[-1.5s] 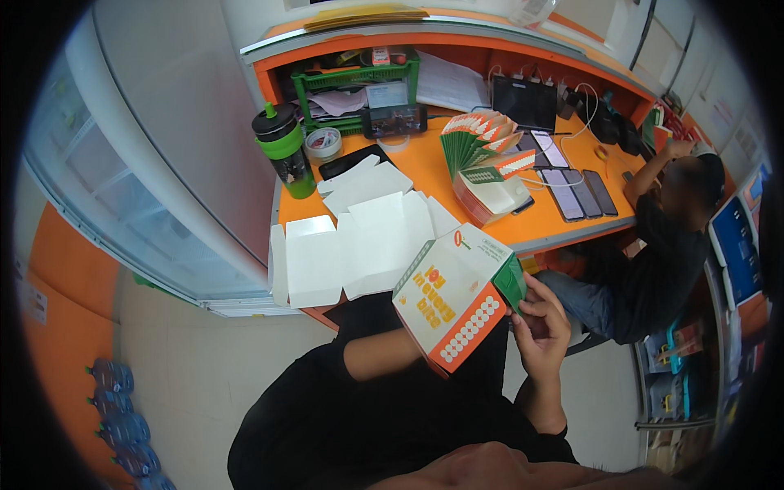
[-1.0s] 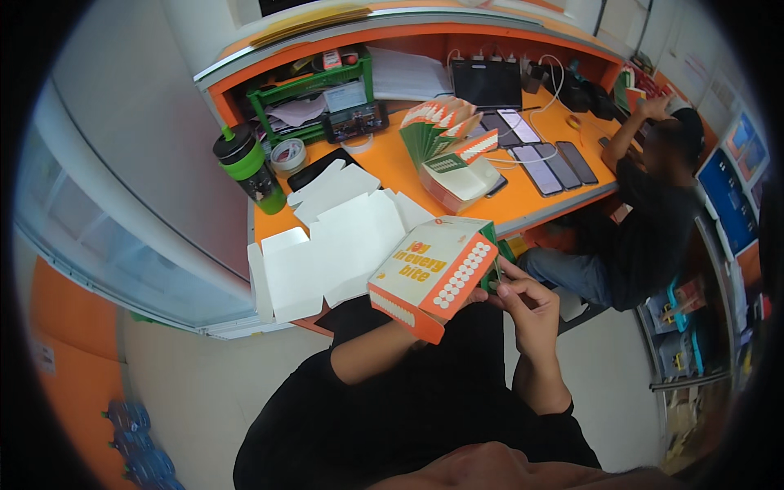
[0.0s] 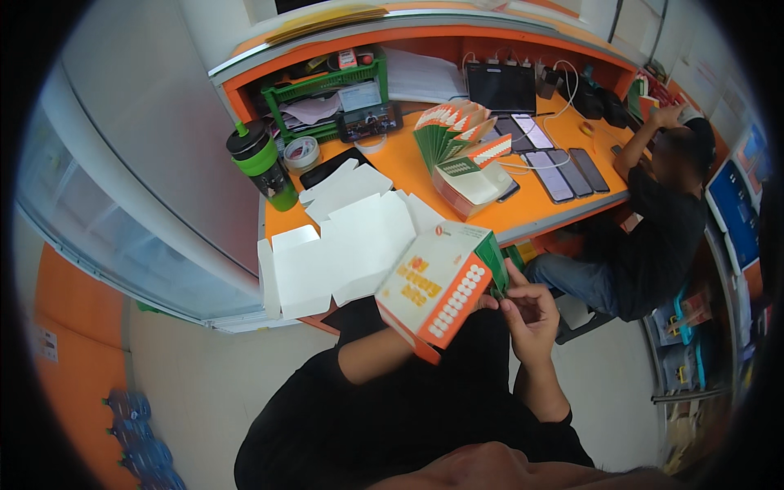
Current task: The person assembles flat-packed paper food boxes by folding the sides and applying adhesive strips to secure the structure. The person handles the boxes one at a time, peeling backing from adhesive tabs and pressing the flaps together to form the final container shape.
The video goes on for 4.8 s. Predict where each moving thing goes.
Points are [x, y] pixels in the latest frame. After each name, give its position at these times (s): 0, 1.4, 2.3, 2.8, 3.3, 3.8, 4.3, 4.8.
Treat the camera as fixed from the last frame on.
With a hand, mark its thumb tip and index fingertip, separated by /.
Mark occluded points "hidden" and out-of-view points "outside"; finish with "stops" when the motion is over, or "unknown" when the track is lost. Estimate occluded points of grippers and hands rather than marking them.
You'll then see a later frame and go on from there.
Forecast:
orange, green and white paper food box: [441, 287] [499, 333] [475, 340] [487, 328] [482, 322] [472, 316] stops
left hand: [487, 298]/[484, 274] [461, 336]/[473, 340] [500, 311]/[499, 314] [500, 291]/[503, 294] [500, 289]/[510, 281] [499, 303]/[504, 290] [495, 308]/[500, 288] [496, 313]/[501, 294]
right hand: [502, 301]/[502, 295] [524, 311]/[519, 285] [501, 319]/[507, 296] [513, 301]/[528, 290] [507, 307]/[519, 292] stops

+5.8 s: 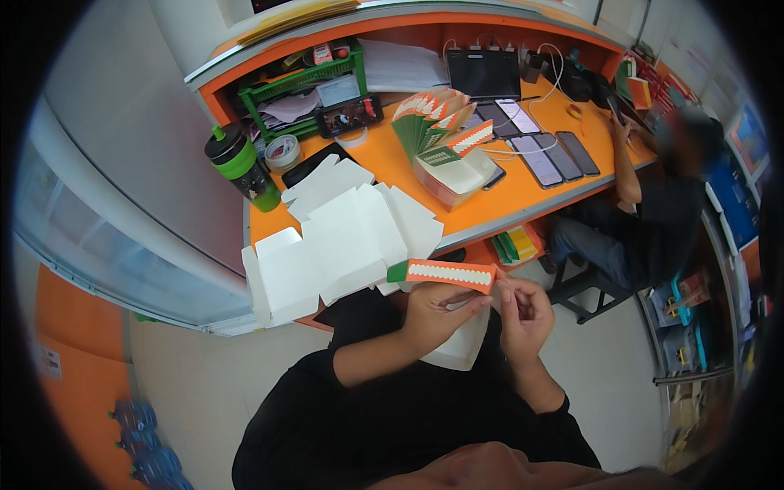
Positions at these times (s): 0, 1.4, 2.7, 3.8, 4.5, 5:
orange, green and white paper food box: [456, 309] [455, 300] [456, 288] [456, 296] [456, 293] [453, 290]
left hand: [483, 303]/[487, 284] [481, 295]/[484, 282] stops

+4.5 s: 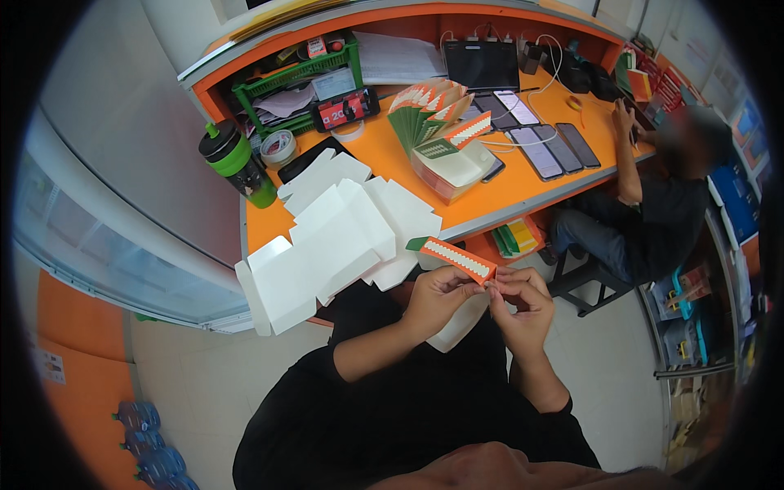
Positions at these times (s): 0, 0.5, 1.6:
orange, green and white paper food box: [456, 288] [453, 285] [510, 299]
left hand: [478, 289]/[482, 275] [477, 286]/[480, 272] [497, 352]/[501, 345]
right hand: [491, 290]/[493, 284] [490, 290]/[491, 285] [566, 271]/[546, 271]

